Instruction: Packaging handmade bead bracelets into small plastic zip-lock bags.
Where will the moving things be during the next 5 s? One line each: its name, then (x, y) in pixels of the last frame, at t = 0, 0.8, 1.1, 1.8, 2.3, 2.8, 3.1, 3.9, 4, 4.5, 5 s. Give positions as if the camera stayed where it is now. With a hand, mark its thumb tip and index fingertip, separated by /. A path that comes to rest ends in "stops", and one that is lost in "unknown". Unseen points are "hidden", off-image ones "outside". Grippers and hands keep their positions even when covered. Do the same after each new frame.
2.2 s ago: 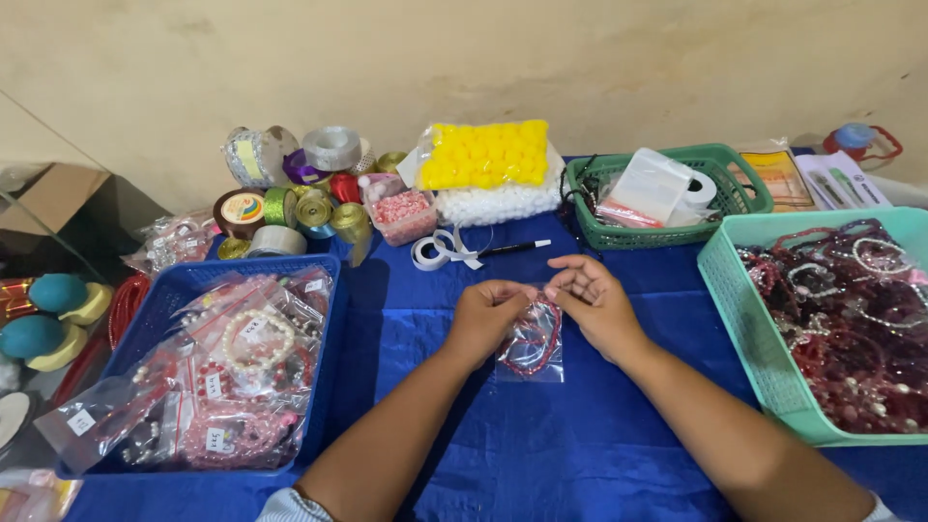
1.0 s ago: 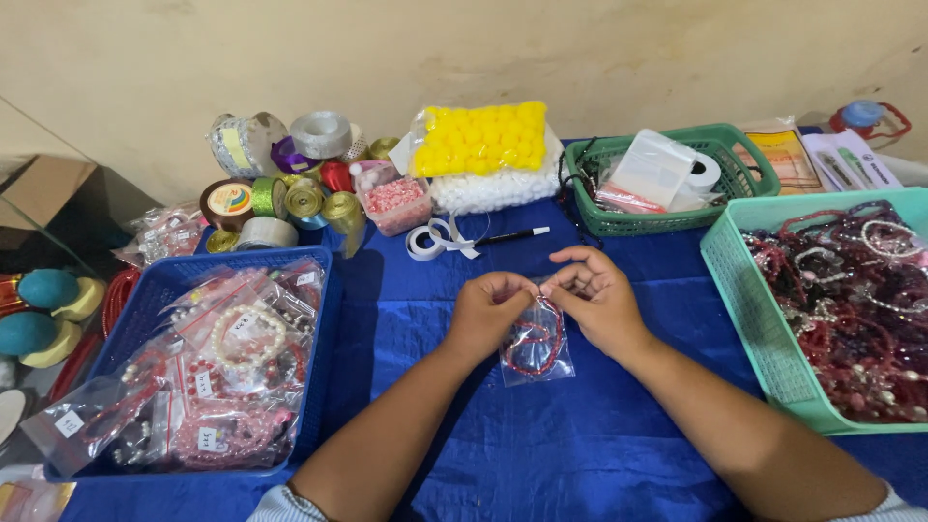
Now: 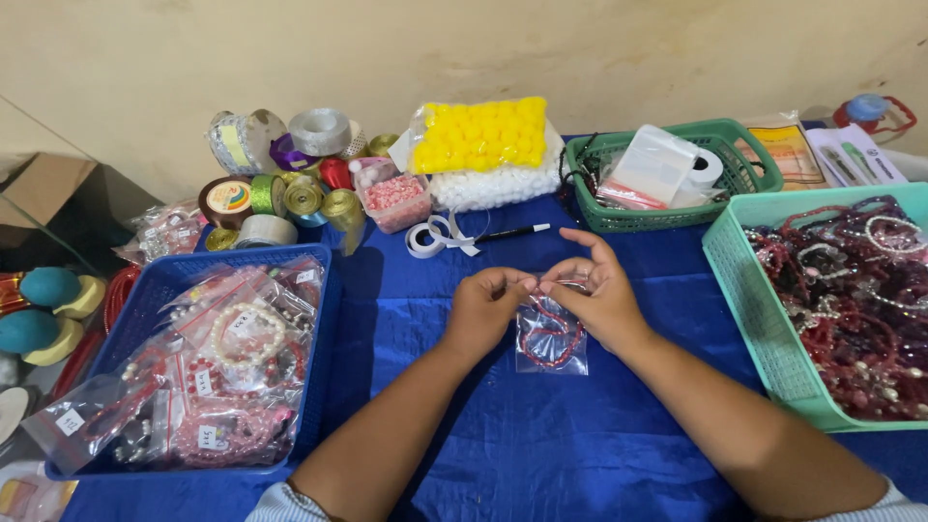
clear zip-lock bag with red bead bracelet: (551, 328) (551, 323) (549, 328) (545, 316) (552, 310) (542, 325) (538, 319) (535, 292) (528, 280) (478, 282) (435, 288)
left hand: (531, 283)/(535, 285) (531, 284)/(532, 279) (537, 288)/(537, 290) (524, 277)/(526, 281) (520, 275)/(521, 280) (528, 284)/(530, 287) (524, 278)/(525, 282) (523, 286)/(521, 258) (515, 279)/(511, 249) (467, 280)/(436, 237) (439, 299)/(405, 251)
right hand: (547, 288)/(561, 233) (553, 281)/(571, 237) (549, 286)/(563, 243) (562, 272)/(574, 238) (561, 273)/(578, 228) (549, 287)/(559, 239) (558, 273)/(557, 240) (574, 254)/(574, 245) (565, 266)/(570, 241) (507, 293)/(501, 271) (466, 302)/(458, 275)

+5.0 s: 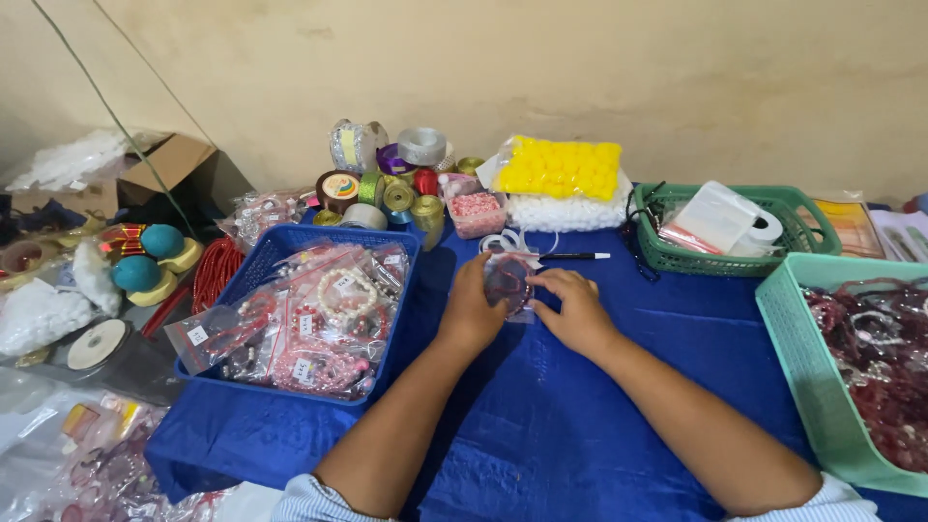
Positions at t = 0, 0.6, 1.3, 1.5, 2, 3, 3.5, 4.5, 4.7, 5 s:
empty clear zip-lock bag: hidden hidden hidden hidden (678, 248) (625, 283) (599, 317) (580, 301) (579, 300) (588, 303)
left hand: (508, 299)/(487, 252) (514, 301)/(508, 262) (625, 281)/(628, 269) (660, 254)/(663, 245) (671, 252)/(667, 243) (613, 284)/(626, 283) (569, 333)/(585, 319) (573, 320)/(578, 314) (571, 319)/(577, 314) (588, 348)/(585, 327)
right hand: (532, 306)/(529, 281) (536, 303)/(534, 282) (663, 268)/(668, 254) (698, 255)/(698, 245) (678, 257)/(691, 249) (637, 292)/(637, 286) (595, 347)/(601, 330) stops

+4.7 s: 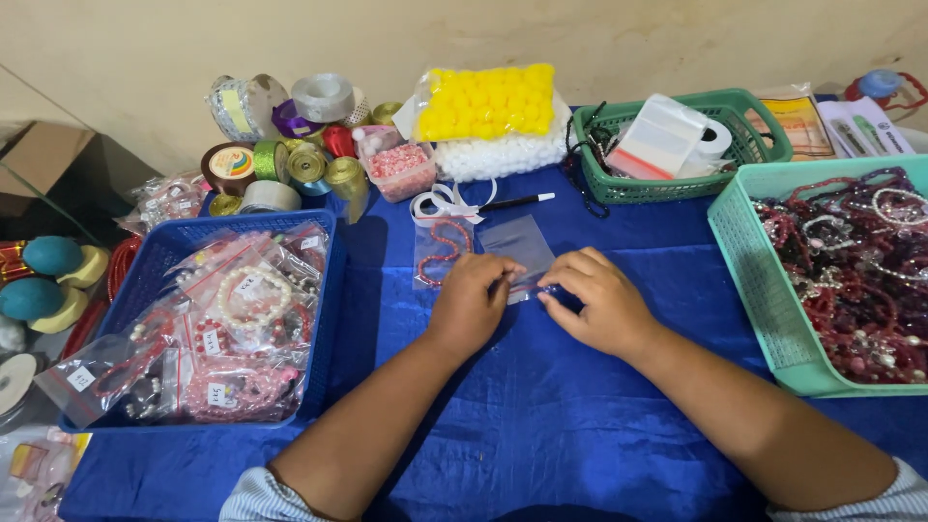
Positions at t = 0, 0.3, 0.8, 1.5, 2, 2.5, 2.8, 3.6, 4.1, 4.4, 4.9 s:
empty clear zip-lock bag: (518, 254) (527, 256) (537, 256) (523, 258) (525, 257) (528, 259) (532, 262) (532, 261) (529, 260) (525, 279) (520, 275)
left hand: (512, 277)/(518, 270) (533, 307)/(526, 284) (522, 297)/(522, 291) (540, 295)/(533, 285) (533, 292)/(529, 290) (532, 297)/(527, 291) (533, 300)/(525, 292) (534, 306)/(524, 301) (543, 311)/(532, 299) (518, 298)/(532, 252) (512, 295)/(516, 277)
right hand: (546, 299)/(546, 286) (548, 302)/(543, 288) (537, 311)/(538, 294) (552, 282)/(548, 273) (539, 295)/(542, 281) (543, 296)/(535, 282) (551, 290)/(540, 277) (565, 278)/(551, 269) (572, 274)/(554, 265) (565, 300)/(545, 290) (559, 297)/(537, 287)

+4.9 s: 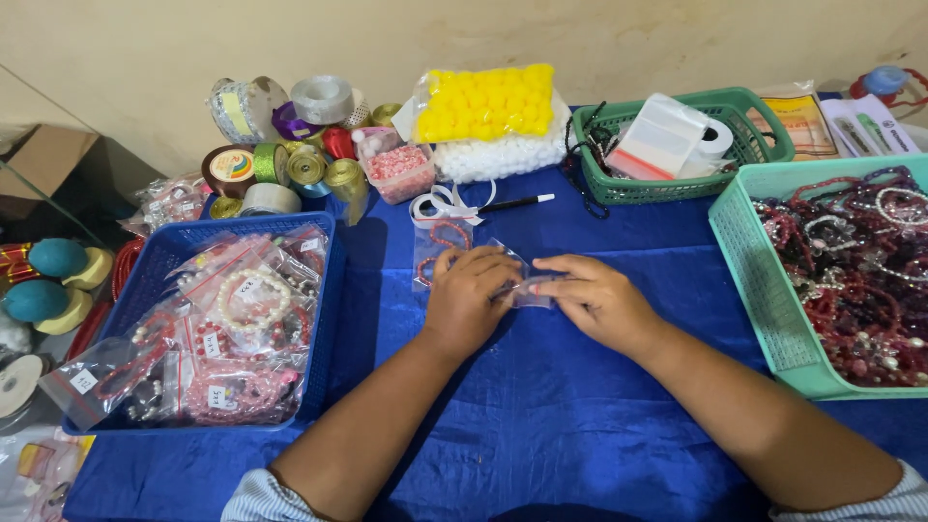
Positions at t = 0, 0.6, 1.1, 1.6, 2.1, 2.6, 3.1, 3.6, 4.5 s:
empty clear zip-lock bag: (519, 276) (528, 279) (531, 276) (529, 264) (533, 268) (526, 268) (532, 268) (533, 264) (536, 260)
left hand: (512, 296)/(515, 278) (507, 283)/(508, 276) (511, 283)/(514, 264) (504, 284)/(513, 278) (515, 289)/(507, 280) (515, 278)/(512, 248) (517, 275)/(512, 272) (504, 266)/(506, 268) (516, 282)/(514, 272)
right hand: (558, 298)/(536, 287) (566, 275)/(559, 266) (571, 268)/(561, 263) (575, 264)/(565, 254) (577, 263)/(568, 257) (579, 268)/(572, 268) (565, 274)/(547, 264) (568, 269)/(554, 252) (570, 266)/(557, 246)

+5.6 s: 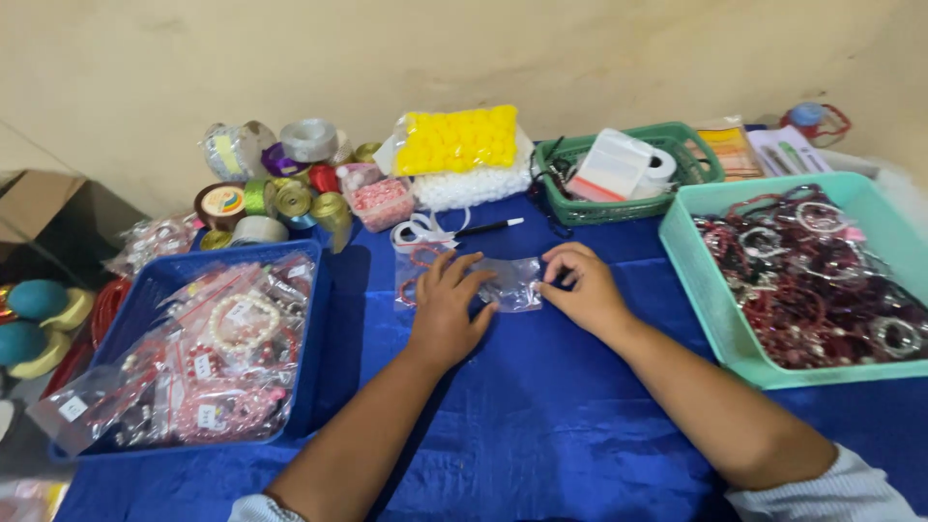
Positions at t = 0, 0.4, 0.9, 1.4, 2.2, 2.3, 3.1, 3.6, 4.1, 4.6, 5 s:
red bead bracelet: hidden hidden hidden hidden hidden hidden (785, 235) (654, 245) (541, 296) (531, 310) (524, 312)
left hand: (492, 309)/(492, 276) (513, 309)/(515, 286) (688, 267)/(689, 248) (792, 266)/(795, 250) (801, 278)/(790, 271) (788, 275)/(786, 271) (761, 225)/(761, 221) (635, 216)/(630, 212) (523, 271)/(525, 273) (514, 290)/(508, 283) (496, 279)/(501, 264)
right hand: (539, 288)/(552, 281) (556, 305)/(556, 274) (705, 263)/(708, 236) (816, 275)/(814, 257) (829, 283)/(831, 276) (829, 282)/(832, 272) (802, 229)/(804, 216) (658, 219)/(660, 213) (542, 272)/(543, 269) (529, 292)/(531, 285) (542, 263)/(533, 248)

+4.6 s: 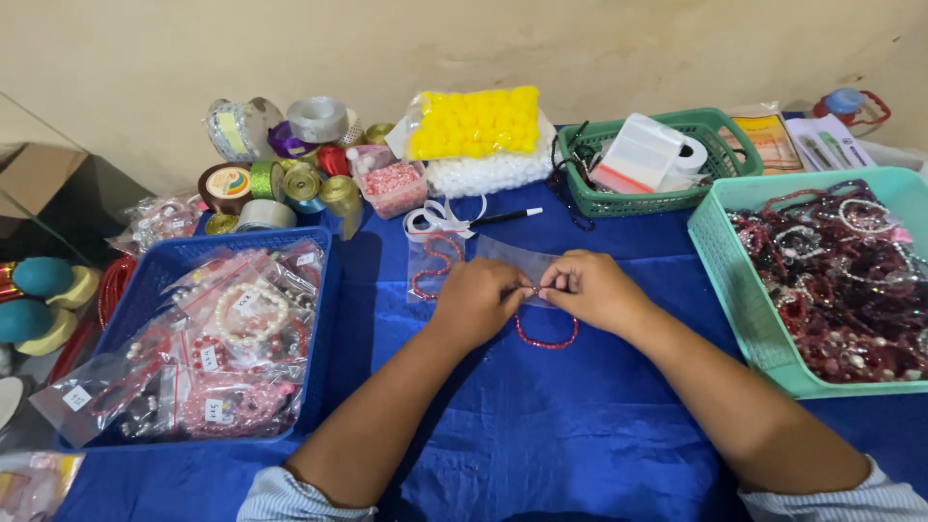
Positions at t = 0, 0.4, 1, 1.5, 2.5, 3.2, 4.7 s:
empty clear zip-lock bag: (513, 265) (520, 267) (516, 268) (516, 261) (517, 271) (494, 256) (506, 269)
red bead bracelet: (547, 318) (540, 319) (540, 319) (540, 319) (540, 319) (538, 320) (555, 255)
left hand: (529, 295)/(523, 286) (511, 282)/(516, 266) (499, 275)/(504, 244) (499, 263)/(496, 244) (536, 306)/(523, 235) (515, 280)/(487, 220) (531, 300)/(508, 237)
right hand: (544, 296)/(546, 289) (560, 265)/(550, 249) (541, 265)/(541, 250) (542, 266)/(541, 252) (540, 271)/(543, 262) (550, 359)/(527, 308) (563, 266)/(562, 250)

